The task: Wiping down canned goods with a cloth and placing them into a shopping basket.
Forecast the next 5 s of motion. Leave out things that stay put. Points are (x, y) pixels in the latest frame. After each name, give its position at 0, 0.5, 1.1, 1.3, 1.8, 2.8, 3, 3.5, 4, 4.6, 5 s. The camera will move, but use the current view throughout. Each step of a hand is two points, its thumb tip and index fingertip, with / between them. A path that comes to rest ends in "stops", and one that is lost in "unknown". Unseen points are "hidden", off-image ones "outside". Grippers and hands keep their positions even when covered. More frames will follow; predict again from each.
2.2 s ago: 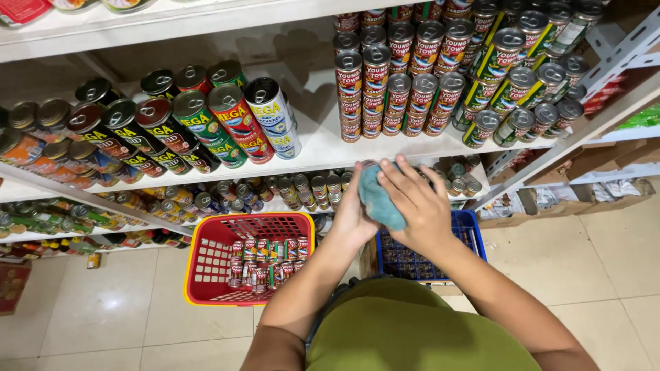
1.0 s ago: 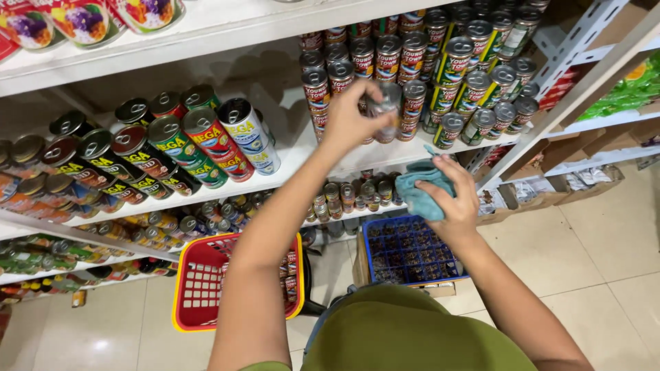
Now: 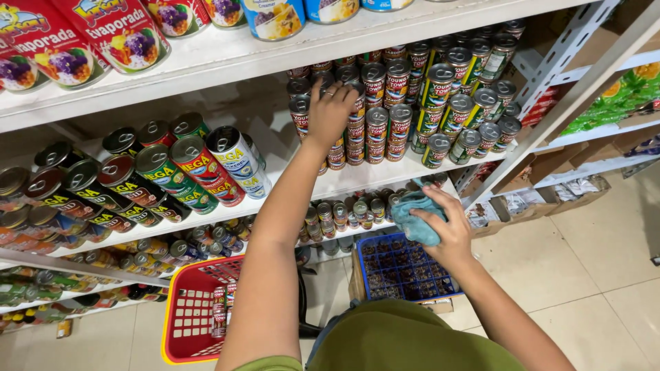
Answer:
teal cleaning cloth: (417, 215) (406, 216) (407, 218) (405, 218) (379, 222) (330, 246) (328, 246) (325, 244) (345, 224) (325, 223) (335, 244)
red Young's Town sardine can: hidden hidden hidden hidden hidden (275, 285) (275, 285) (264, 287) (278, 235) (343, 244) (341, 207)
left hand: (360, 106)/(353, 94) (357, 101)/(353, 89) (360, 118)/(356, 89) (373, 134)/(374, 100) (324, 230)/(322, 218) (297, 295)/(272, 282) (285, 292)/(268, 276) (274, 283)/(260, 285) (253, 224)/(290, 217) (327, 194)/(364, 198) (332, 199)/(356, 194)
right hand: (410, 220)/(409, 212) (403, 220)/(399, 213) (407, 222)/(401, 214) (403, 222)/(399, 213) (382, 226)/(371, 218) (326, 250)/(325, 242) (324, 251)/(322, 243) (322, 249)/(321, 241) (345, 220)/(356, 195) (315, 273)/(312, 208) (322, 271)/(320, 244)

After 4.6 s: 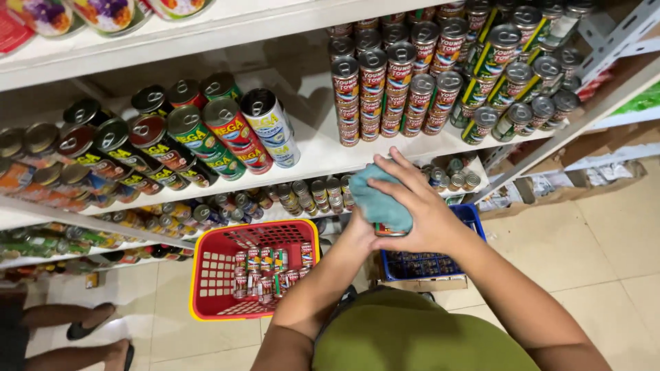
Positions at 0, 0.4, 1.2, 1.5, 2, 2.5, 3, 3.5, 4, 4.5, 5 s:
teal cleaning cloth: (379, 198) (390, 220) (447, 198) (381, 199) (371, 225) (383, 225) (459, 198) (415, 222) (410, 235) (435, 204) (401, 214)
red Young's Town sardine can: (386, 220) (385, 181) (369, 194) (369, 208) (370, 196) (370, 184) (368, 186) (379, 210) (382, 210) (367, 184) (373, 180)
left hand: (372, 166)/(410, 172) (377, 172)/(400, 168) (349, 166)/(375, 174) (361, 181)/(396, 179) (385, 212)/(387, 166) (348, 176)/(394, 153) (328, 190)/(363, 146) (367, 241)/(382, 166) (373, 245)/(397, 176) (351, 169)/(369, 171) (360, 167)/(377, 175)
right hand: (366, 250)/(366, 181) (373, 247)/(374, 220) (431, 207)/(450, 174) (367, 240)/(394, 163) (358, 262)/(355, 221) (370, 259)/(370, 227) (447, 218)/(452, 185) (405, 250)/(402, 223) (396, 260)/(395, 234) (426, 206)/(438, 191) (385, 229)/(386, 209)

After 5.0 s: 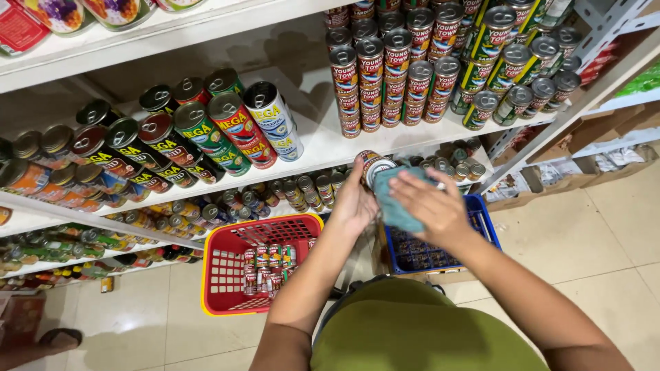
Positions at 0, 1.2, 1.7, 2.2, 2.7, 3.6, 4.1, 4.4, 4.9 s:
teal cleaning cloth: (402, 198) (503, 182) (503, 188) (499, 189) (488, 189) (349, 233) (330, 246) (333, 240) (378, 221)
red Young's Town sardine can: (375, 170) (445, 56) (427, 49) stops
left hand: (362, 158)/(379, 166) (440, 77)/(440, 53) (423, 67)/(422, 45) (428, 64)/(426, 44) (439, 98)/(448, 59) (288, 290)/(271, 283) (280, 274)/(272, 265) (282, 284)/(274, 270) (261, 240)/(262, 224)
right hand: (388, 214)/(387, 193) (489, 193)/(497, 169) (491, 195)/(500, 178) (488, 197)/(495, 177) (476, 198)/(483, 178) (352, 238)/(341, 224) (330, 251)/(325, 239) (333, 247)/(327, 232) (375, 223)/(372, 209)

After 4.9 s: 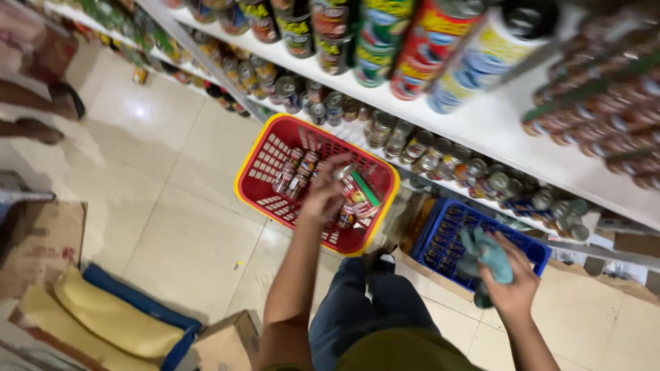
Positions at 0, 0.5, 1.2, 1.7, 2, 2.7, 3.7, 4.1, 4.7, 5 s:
teal cleaning cloth: (487, 260) (636, 291) (627, 342) outside outside outside outside outside outside outside
red Young's Town sardine can: (358, 192) (504, 266) (576, 337) (560, 297) (553, 279) hidden (621, 311) (606, 294) outside outside
left hand: (344, 185)/(351, 163) (483, 223)/(512, 237) (577, 257)/(594, 261) (535, 256)/(557, 256) (521, 249)/(518, 244) (586, 279)/(600, 286) (566, 262)/(646, 287) (582, 240)/(614, 260) outside outside
right hand: (481, 259)/(488, 242) outside outside/(620, 329) outside outside outside outside outside outside outside

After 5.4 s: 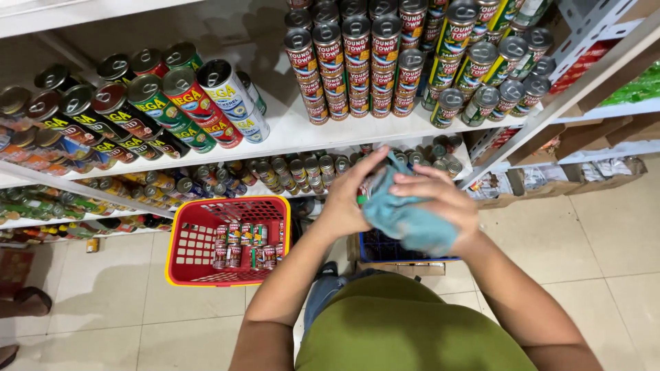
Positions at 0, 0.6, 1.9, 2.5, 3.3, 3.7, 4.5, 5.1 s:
teal cleaning cloth: (407, 211) (382, 189) (443, 196) (452, 201) (428, 197) (363, 206) (301, 256) (293, 255)
red Young's Town sardine can: (370, 192) (367, 151) (434, 29) (422, 35) (426, 22) stops
left hand: (392, 213)/(383, 148) (359, 136)/(385, 147) (429, 51)/(437, 21) (423, 46)/(422, 26) (424, 118)/(444, 69) (314, 197)/(315, 181) (250, 251)/(239, 236) (248, 255)/(241, 241)
right hand: (403, 231)/(405, 213) (366, 216)/(376, 191) (435, 205)/(443, 183) (442, 209)/(451, 196) (422, 207)/(426, 189) (363, 217)/(359, 193) (299, 266)/(298, 245) (291, 267)/(290, 245)

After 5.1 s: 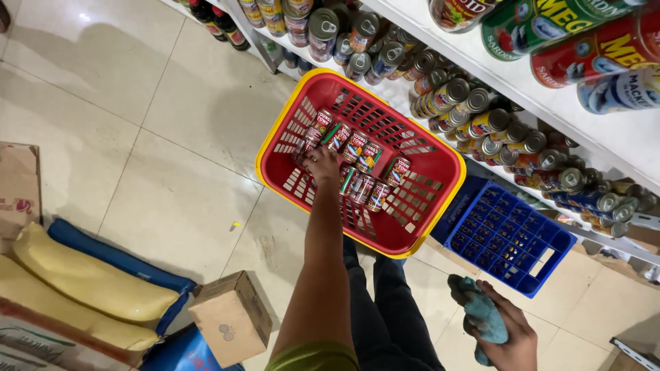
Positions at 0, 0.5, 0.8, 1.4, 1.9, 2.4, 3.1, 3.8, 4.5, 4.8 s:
teal cleaning cloth: (480, 313) (476, 312) (472, 303) (547, 314) outside outside outside outside outside outside
red Young's Town sardine can: (336, 137) (340, 132) (341, 130) (443, 204) hidden hidden hidden outside outside outside
left hand: (333, 178)/(331, 152) (345, 154)/(347, 119) (342, 149)/(345, 127) (420, 184)/(451, 176) outside outside outside outside outside outside
right hand: (466, 322)/(479, 294) (470, 318)/(477, 290) (464, 311)/(474, 283) (535, 318)/(561, 293) outside outside outside outside outside outside

